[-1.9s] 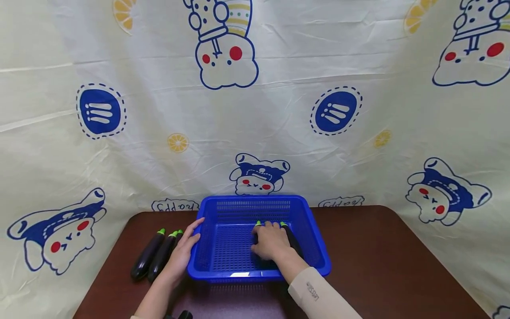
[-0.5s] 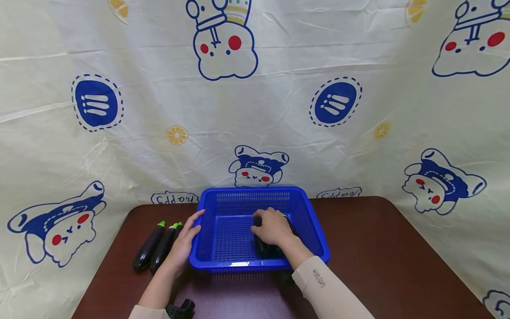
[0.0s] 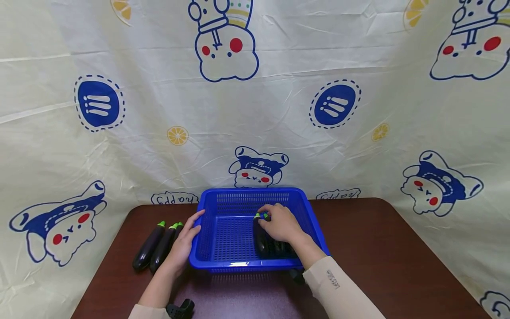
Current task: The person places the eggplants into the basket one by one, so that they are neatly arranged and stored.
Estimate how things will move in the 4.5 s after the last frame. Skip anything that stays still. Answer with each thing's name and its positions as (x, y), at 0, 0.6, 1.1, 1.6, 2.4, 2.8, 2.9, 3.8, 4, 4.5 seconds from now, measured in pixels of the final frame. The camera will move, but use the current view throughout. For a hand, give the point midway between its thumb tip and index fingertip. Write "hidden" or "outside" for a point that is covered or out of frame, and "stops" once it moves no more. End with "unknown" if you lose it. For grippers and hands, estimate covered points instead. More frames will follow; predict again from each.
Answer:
left hand: (212, 216) (212, 216) (211, 216) (211, 216) (210, 215) (209, 215) (210, 215) (193, 229) (194, 235) (197, 235)
right hand: (267, 216) (282, 209) (299, 206) (313, 209) (314, 214) stops

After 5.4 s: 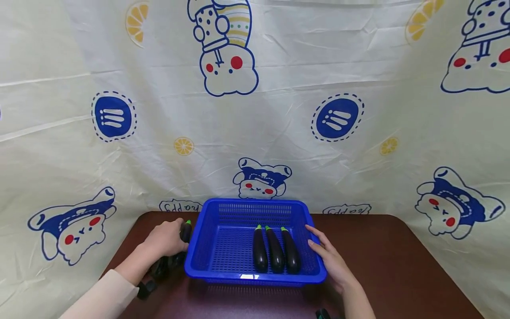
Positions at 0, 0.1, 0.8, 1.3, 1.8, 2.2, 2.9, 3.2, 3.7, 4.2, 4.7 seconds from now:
dark purple eggplant with green stem: (182, 242) (180, 241) (187, 226) (203, 228) (220, 237) (230, 240) (238, 245) (239, 247) (243, 249) stops
left hand: (198, 233) (197, 231) (207, 216) (224, 217) (240, 227) (249, 232) (258, 239) stops

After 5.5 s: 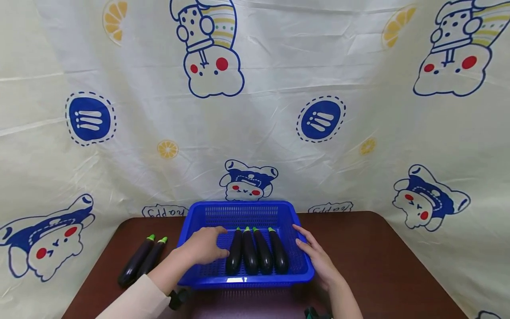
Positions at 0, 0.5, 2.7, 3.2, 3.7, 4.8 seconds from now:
dark purple eggplant with green stem: (149, 261) (149, 261) (154, 262) (158, 263) (162, 264) (160, 251)
left hand: (238, 241) (232, 239) (171, 251) unknown

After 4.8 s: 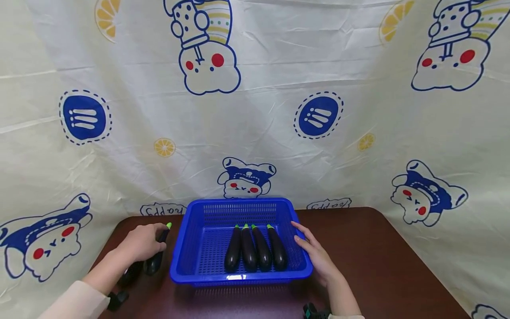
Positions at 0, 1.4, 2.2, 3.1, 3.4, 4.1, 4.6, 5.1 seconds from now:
dark purple eggplant with green stem: (158, 250) (161, 237) (176, 231) (195, 234) (200, 237) (209, 243) (215, 248) (219, 250)
left hand: (177, 235) (183, 226) (197, 218) (214, 224) (218, 228) (226, 236) (232, 238) (234, 239)

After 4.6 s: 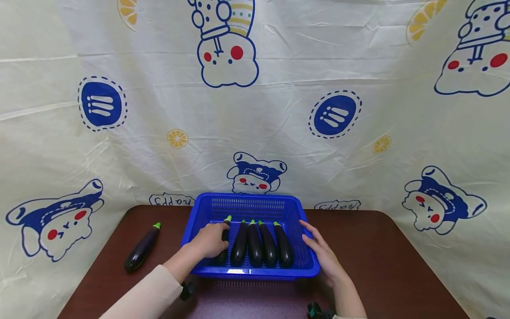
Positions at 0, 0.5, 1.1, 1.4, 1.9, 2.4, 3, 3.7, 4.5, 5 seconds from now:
left hand: (239, 233) (241, 234) (242, 234) (241, 235) (238, 235) (237, 233) (233, 227) (209, 217) (178, 218) (168, 228)

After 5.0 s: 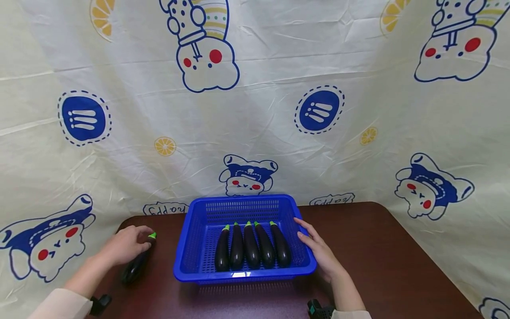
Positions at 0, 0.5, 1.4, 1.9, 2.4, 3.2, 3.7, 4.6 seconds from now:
dark purple eggplant with green stem: (137, 261) (138, 259) (141, 257) (143, 252) (146, 246) (164, 232) (182, 229) (200, 236)
left hand: (163, 237) (163, 245) (163, 248) (165, 243) (170, 238) (189, 222) (206, 219) (224, 227)

